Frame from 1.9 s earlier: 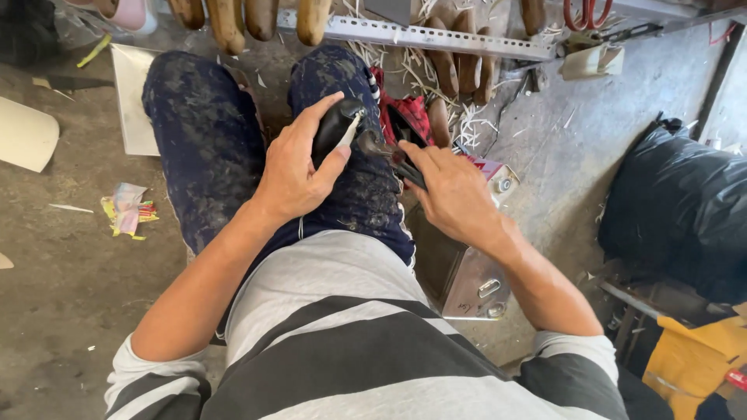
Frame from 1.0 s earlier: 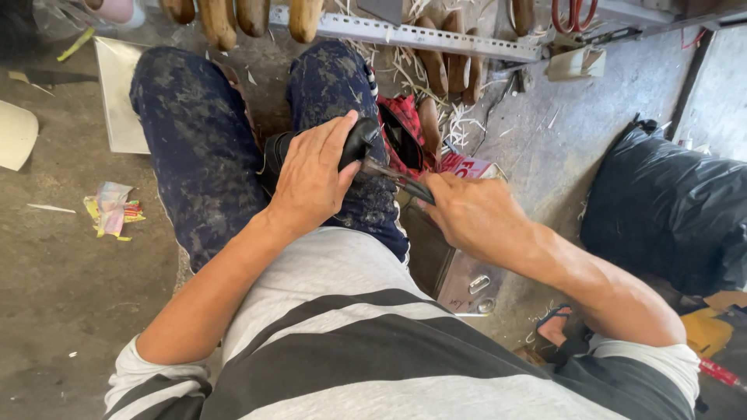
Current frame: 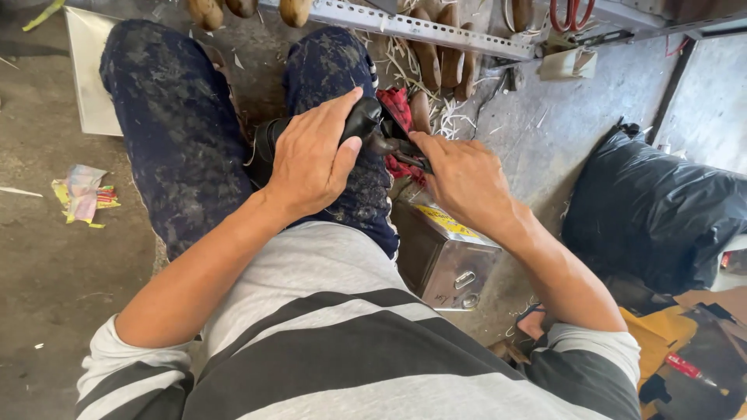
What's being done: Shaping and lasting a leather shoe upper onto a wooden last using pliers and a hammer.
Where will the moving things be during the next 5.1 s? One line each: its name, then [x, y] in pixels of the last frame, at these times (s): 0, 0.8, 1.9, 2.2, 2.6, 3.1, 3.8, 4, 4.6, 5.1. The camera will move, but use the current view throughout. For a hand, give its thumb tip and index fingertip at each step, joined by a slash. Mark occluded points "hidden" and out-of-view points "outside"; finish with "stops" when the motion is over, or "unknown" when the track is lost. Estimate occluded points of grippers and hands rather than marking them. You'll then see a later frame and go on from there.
black leather shoe on a last: [348, 126] [293, 124] [324, 131] [302, 116] [314, 121] [331, 125] [320, 121] [321, 121] [337, 125] [339, 129]
black-handled lasting pliers: [405, 153] [394, 170] [393, 148] [378, 186] [381, 161] [399, 165] [383, 144] [390, 167] [404, 162] [401, 167]
left hand: [356, 140]/[360, 92] [309, 105]/[285, 55] [341, 140]/[335, 88] [315, 128]/[309, 75] [329, 137]/[322, 83] [342, 142]/[340, 96] [334, 142]/[332, 88] [332, 138]/[329, 85] [345, 139]/[347, 95] [347, 144]/[348, 97]
right hand: [425, 175]/[417, 139] [397, 201]/[386, 173] [414, 175]/[406, 152] [390, 201]/[391, 193] [392, 183]/[372, 179] [407, 182]/[385, 184] [398, 167]/[375, 166] [399, 181]/[383, 187] [415, 183]/[390, 179] [405, 186]/[384, 198]

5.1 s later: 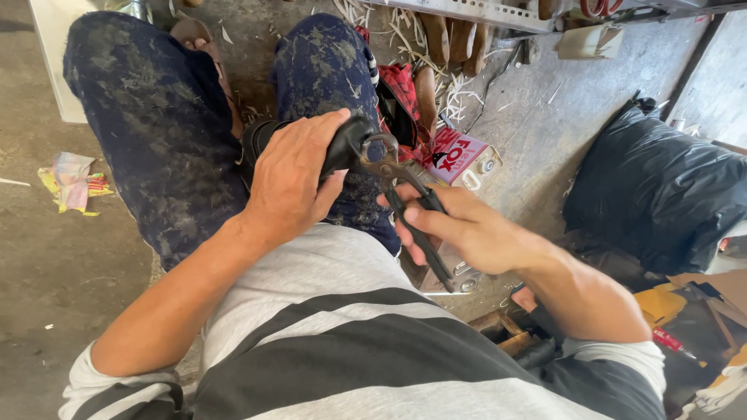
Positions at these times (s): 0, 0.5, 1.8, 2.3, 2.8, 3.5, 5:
black leather shoe on a last: [336, 147] [294, 126] [314, 137] [310, 141] [321, 145] [303, 128] [313, 134]
black-handled lasting pliers: [404, 190] [391, 164] [372, 168] [384, 168] [392, 168] [377, 158] [368, 155]
left hand: [345, 162]/[346, 114] [316, 145]/[301, 83] [326, 162]/[325, 96] [327, 158]/[326, 100] [339, 158]/[348, 126] [321, 146]/[315, 87] [314, 142]/[322, 105]
right hand: [407, 214]/[384, 221] [381, 187]/[377, 175] [377, 189]/[366, 188] [396, 181]/[389, 169] [395, 185]/[388, 183] [362, 179]/[365, 178] [383, 183]/[369, 157]

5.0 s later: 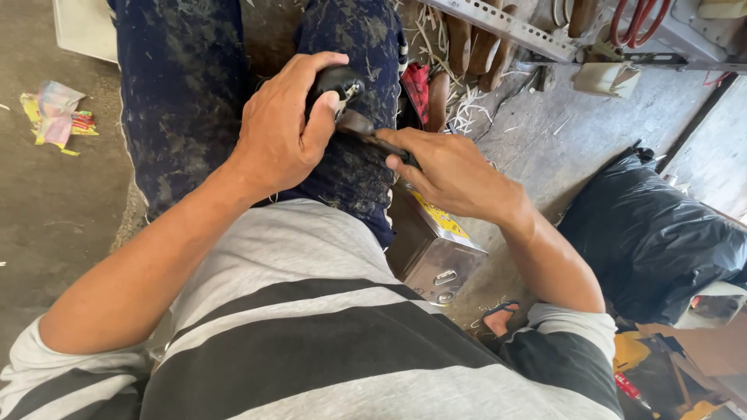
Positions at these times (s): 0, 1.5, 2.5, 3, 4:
black leather shoe on a last: [328, 91] [332, 109] [321, 108] [287, 103] [279, 104]
black-handled lasting pliers: [376, 140] [350, 184] stops
wooden-handled cobbler's hammer: [581, 15] hidden [436, 85] [430, 58] [315, 53]
left hand: [328, 98]/[343, 63] [353, 113]/[339, 49] [353, 105]/[310, 31] [305, 28]/outside [304, 37]/outside
right hand: [390, 162]/[379, 135] outside [420, 99]/[448, 135] [426, 103]/[404, 87] [329, 100]/[343, 78]

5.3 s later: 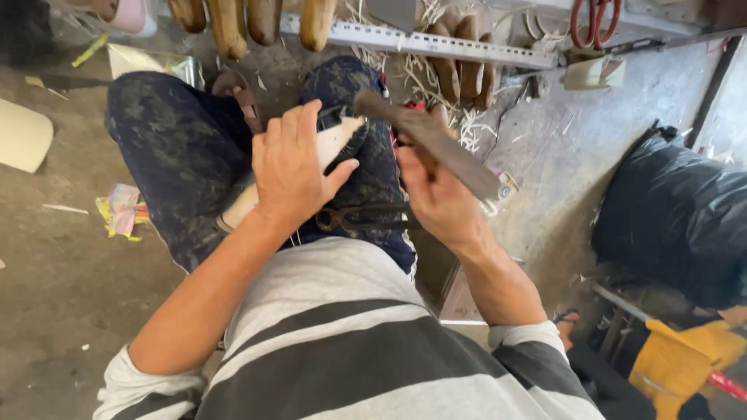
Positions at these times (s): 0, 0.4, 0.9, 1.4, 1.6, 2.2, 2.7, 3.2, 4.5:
black leather shoe on a last: [323, 146] [320, 145] [333, 176] [328, 167] [338, 141] [347, 151] [357, 158] [333, 136] [342, 148]
black-handled lasting pliers: [362, 217] [362, 217] [362, 217] [362, 217] [363, 215] [398, 184] [407, 189] [409, 186] [395, 165]
wooden-handled cobbler's hammer: [424, 140] [486, 148] outside [572, 22] stops
left hand: [351, 163]/[313, 101] [351, 157]/[312, 99] [354, 190]/[347, 147] [350, 176]/[339, 134] [361, 154]/[347, 116] [342, 160]/[358, 120] [360, 171]/[363, 132] [343, 142]/[330, 107] [353, 169]/[354, 119]
right hand: [405, 141]/[403, 144] [419, 143]/[407, 153] [537, 5]/outside [396, 173]/[397, 158] [384, 221]/[385, 208] [411, 205]/[406, 180] [435, 216]/[437, 192] [422, 204]/[404, 212] [410, 179]/[413, 195]

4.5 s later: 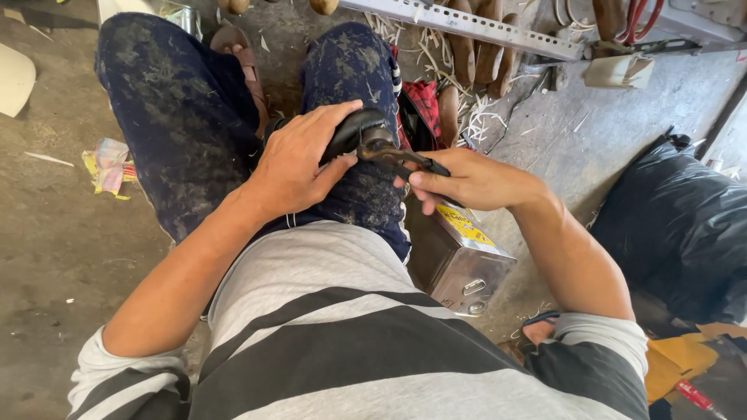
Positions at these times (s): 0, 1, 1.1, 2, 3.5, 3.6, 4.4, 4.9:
black leather shoe on a last: [343, 135] [351, 139] [349, 135] [349, 137] [353, 149] [353, 151] [356, 149] [359, 149]
black-handled lasting pliers: [398, 159] [407, 160] [405, 156] [395, 173] [393, 187] [391, 191] [372, 206] [372, 206]
wooden-handled cobbler's hammer: [608, 18] [608, 18] [608, 18] hidden hidden hidden hidden [501, 146]
left hand: [352, 158]/[359, 105] [358, 147]/[364, 113] [355, 143]/[360, 113] [362, 142]/[365, 123] [368, 153]/[369, 133] [368, 156]/[370, 135] [384, 160]/[375, 135] [385, 158]/[373, 133]
right hand: [411, 176]/[413, 192] [443, 182]/[436, 161] [433, 169]/[431, 153] [406, 191]/[405, 163] [395, 199]/[408, 220] [392, 205]/[407, 229] unknown

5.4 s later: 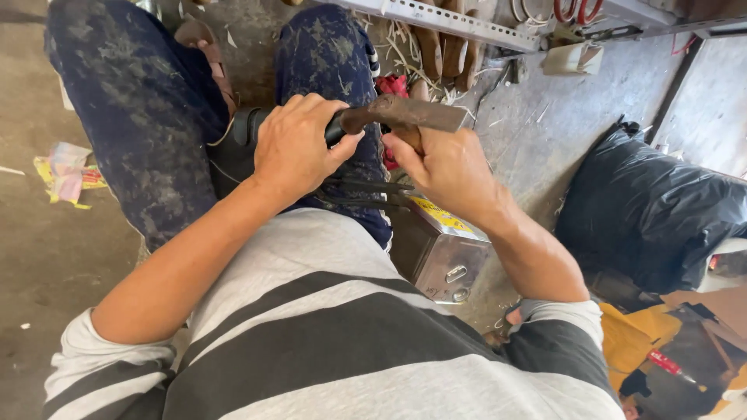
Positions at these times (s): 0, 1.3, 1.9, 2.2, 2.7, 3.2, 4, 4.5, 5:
black leather shoe on a last: [330, 131] [322, 111] [278, 112] [270, 109] [274, 111] [268, 103] [294, 96] [290, 102] [265, 137]
wooden-handled cobbler's hammer: [404, 123] [431, 90] [365, 80] [366, 74] [353, 72] [364, 78] [378, 89] [437, 77] [457, 114]
left hand: [355, 135]/[344, 110] [351, 112]/[343, 94] [285, 55]/[283, 46] [275, 51]/[271, 36] [278, 45]/[273, 38] [284, 38]/[280, 31] [328, 111]/[280, 39] [329, 121]/[279, 46] [347, 147]/[327, 104]
right hand: [390, 140]/[416, 152] [413, 108]/[419, 128] [341, 102]/[350, 78] [337, 93]/[344, 81] [330, 90]/[338, 71] [339, 115]/[352, 122] [362, 99]/[381, 68] [405, 83]/[411, 64] [432, 123]/[435, 138]

